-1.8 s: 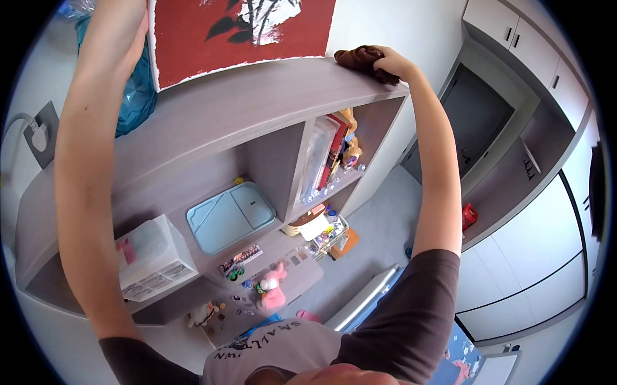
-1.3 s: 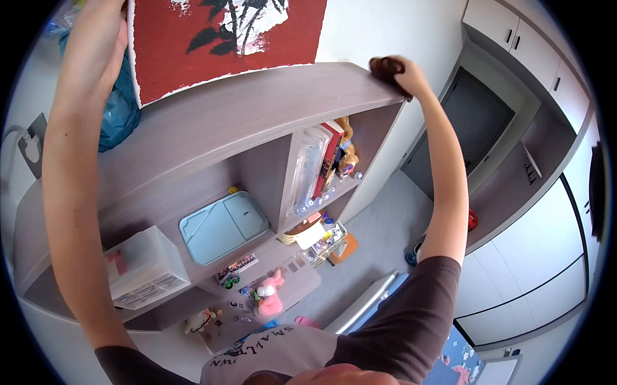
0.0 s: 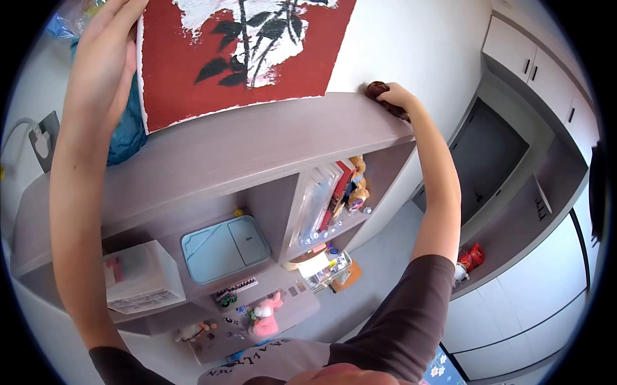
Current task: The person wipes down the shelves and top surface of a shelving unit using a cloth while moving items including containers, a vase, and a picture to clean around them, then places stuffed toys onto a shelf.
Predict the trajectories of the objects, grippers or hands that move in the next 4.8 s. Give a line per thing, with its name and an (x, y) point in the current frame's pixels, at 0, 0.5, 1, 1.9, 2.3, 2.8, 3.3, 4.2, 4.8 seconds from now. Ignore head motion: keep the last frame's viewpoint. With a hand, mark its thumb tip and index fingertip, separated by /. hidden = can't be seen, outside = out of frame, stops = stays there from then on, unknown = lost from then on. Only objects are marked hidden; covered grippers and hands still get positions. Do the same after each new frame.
brown cloth: (381, 95) (367, 91) (348, 100) (357, 90) (332, 104) (311, 101) (399, 86) (396, 108) (396, 108)
red rose painting: (241, 46) (249, 42) (251, 39) (255, 34) (259, 22) (259, 18) (267, 13) (345, 45) (335, 47)
left hand: (127, 3)/outside outside outside outside outside outside outside (302, 24)/(300, 24) (291, 29)/(287, 28)
right hand: (379, 98)/(379, 96) (369, 97)/(359, 90) (338, 96)/(325, 89) (359, 92)/(344, 84) (332, 98)/(317, 90) (307, 100)/(294, 90) (399, 86)/(388, 78) (399, 112)/(388, 100) (399, 112)/(389, 102)

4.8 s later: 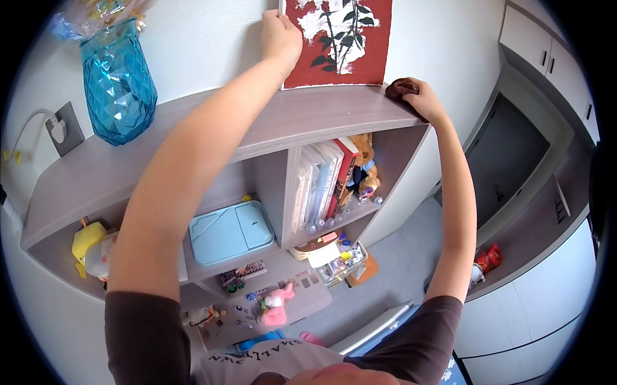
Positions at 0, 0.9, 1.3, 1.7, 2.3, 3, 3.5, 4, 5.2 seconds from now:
brown cloth: (402, 91) (387, 92) (354, 91) (298, 93) (225, 120) (238, 135) (258, 122) (195, 315) (235, 356)
red rose painting: (337, 32) (337, 28) (330, 27) (324, 19) stops
left hand: (284, 15)/(282, 15) (262, 3)/outside outside outside unknown
right hand: (405, 95)/(395, 85) (390, 96)/(379, 84) (355, 94)/(347, 81) (297, 97)/(292, 82) (234, 150)/(228, 115) (247, 166)/(229, 120) (237, 145)/(254, 103) (204, 316)/(201, 284) (243, 353)/(236, 344)

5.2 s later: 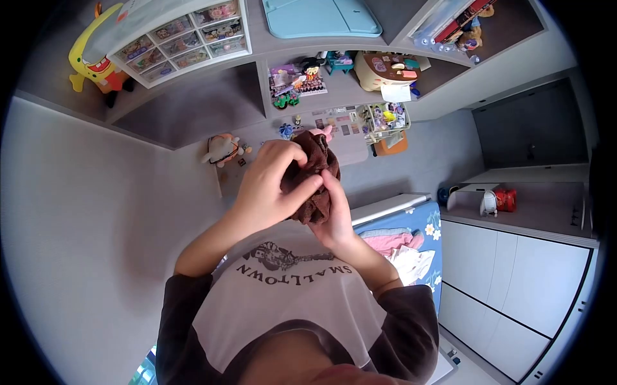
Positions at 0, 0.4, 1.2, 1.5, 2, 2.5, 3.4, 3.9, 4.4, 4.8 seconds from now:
brown cloth: (311, 176) (313, 176) (316, 178) (319, 178) (312, 183) (310, 174) (376, 207) (383, 173) (379, 162) (380, 161)
left hand: (316, 183)/(302, 164) (305, 170)/(309, 155) (287, 149)/(287, 134) (289, 150)/(291, 135) (302, 170)/(305, 158) (294, 169)/(298, 158) (305, 163)/(309, 159) (295, 160)/(300, 159) (352, 70)/(349, 30) (280, 84)/(272, 48)
right hand: (326, 172)/(308, 160) (335, 170)/(307, 160) (346, 158)/(309, 154) (349, 152)/(310, 149) (345, 158)/(307, 158) (320, 161)/(299, 163) (388, 204)/(373, 196) (393, 170)/(377, 164) (390, 154)/(372, 146) (391, 152)/(375, 148)

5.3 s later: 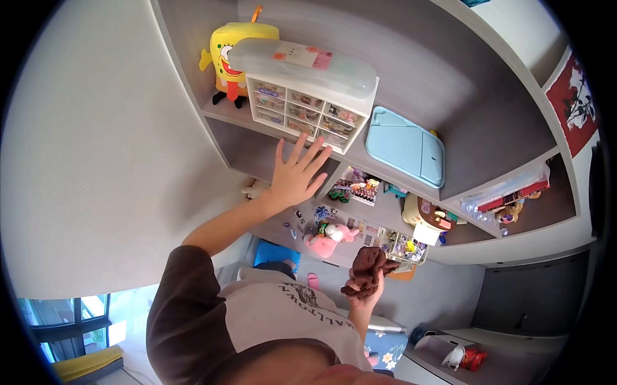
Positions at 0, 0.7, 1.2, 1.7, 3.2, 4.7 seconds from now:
brown cloth: (367, 271) (365, 276) (366, 275) (365, 270) (353, 36) (374, 100)
translucent plastic case with pink label: (303, 61) (303, 61) (303, 61) (303, 61) (265, 10) (283, 39)
left hand: (322, 175)/(329, 149) (323, 171)/(331, 148) (272, 135)/(229, 100) (284, 140)/(253, 91) (245, 36)/(235, 2) (263, 75)/(250, 17)
right hand: (383, 269)/(371, 261) (380, 273)/(369, 263) (380, 272)/(370, 263) (378, 268)/(369, 258) (346, 31)/(347, 39) (377, 101)/(365, 81)

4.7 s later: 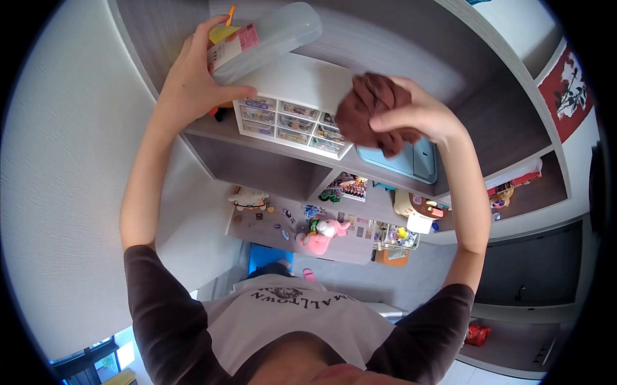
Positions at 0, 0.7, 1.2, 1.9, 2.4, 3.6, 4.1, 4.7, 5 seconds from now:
brown cloth: (375, 112) (283, 62) (381, 64) (421, 237) (431, 274) (370, 286) (312, 248) (342, 259) (346, 253)
translucent plastic case with pink label: (262, 41) (190, 32) (236, 15) (320, 63) (323, 67) (361, 70) stops
left hand: (248, 88)/(228, 21) (189, 74)/(154, 21) (230, 60)/outside (309, 93)/(322, 52) (326, 90)/(333, 55) (223, 249)/(223, 241) (297, 244)/(300, 229) (339, 262)/(342, 254) (305, 246)/(306, 240)
right hand: (380, 114)/(362, 89) (271, 67)/(265, 54) (375, 61)/(371, 59) (427, 252)/(420, 216) (436, 283)/(435, 254) (377, 283)/(373, 271) (322, 244)/(315, 237) (345, 261)/(355, 259) (347, 253)/(354, 254)

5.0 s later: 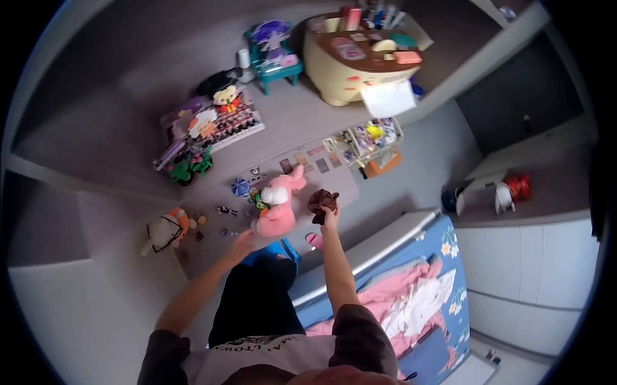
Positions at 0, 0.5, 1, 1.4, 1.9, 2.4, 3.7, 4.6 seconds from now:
brown cloth: (323, 204) (315, 195) (303, 212) stops
white and orange plush toy with glasses: (168, 229) (168, 229) (168, 229) (165, 228) (155, 229) (134, 299) (66, 214) (59, 221)
left hand: (254, 245)/(253, 233) (174, 279)/(171, 272) (154, 255)/(145, 257) (152, 246)/(145, 238) (134, 249)/(130, 241) (106, 332)/(100, 316) (29, 229)/(33, 223) (31, 232)/(40, 224)
right hand: (322, 206)/(332, 200) (317, 190)/(335, 187) (187, 241)/(181, 224) (169, 229)/(164, 215) (160, 228)/(158, 220) (127, 296)/(124, 279) (51, 194)/(57, 185) (32, 226)/(41, 205)

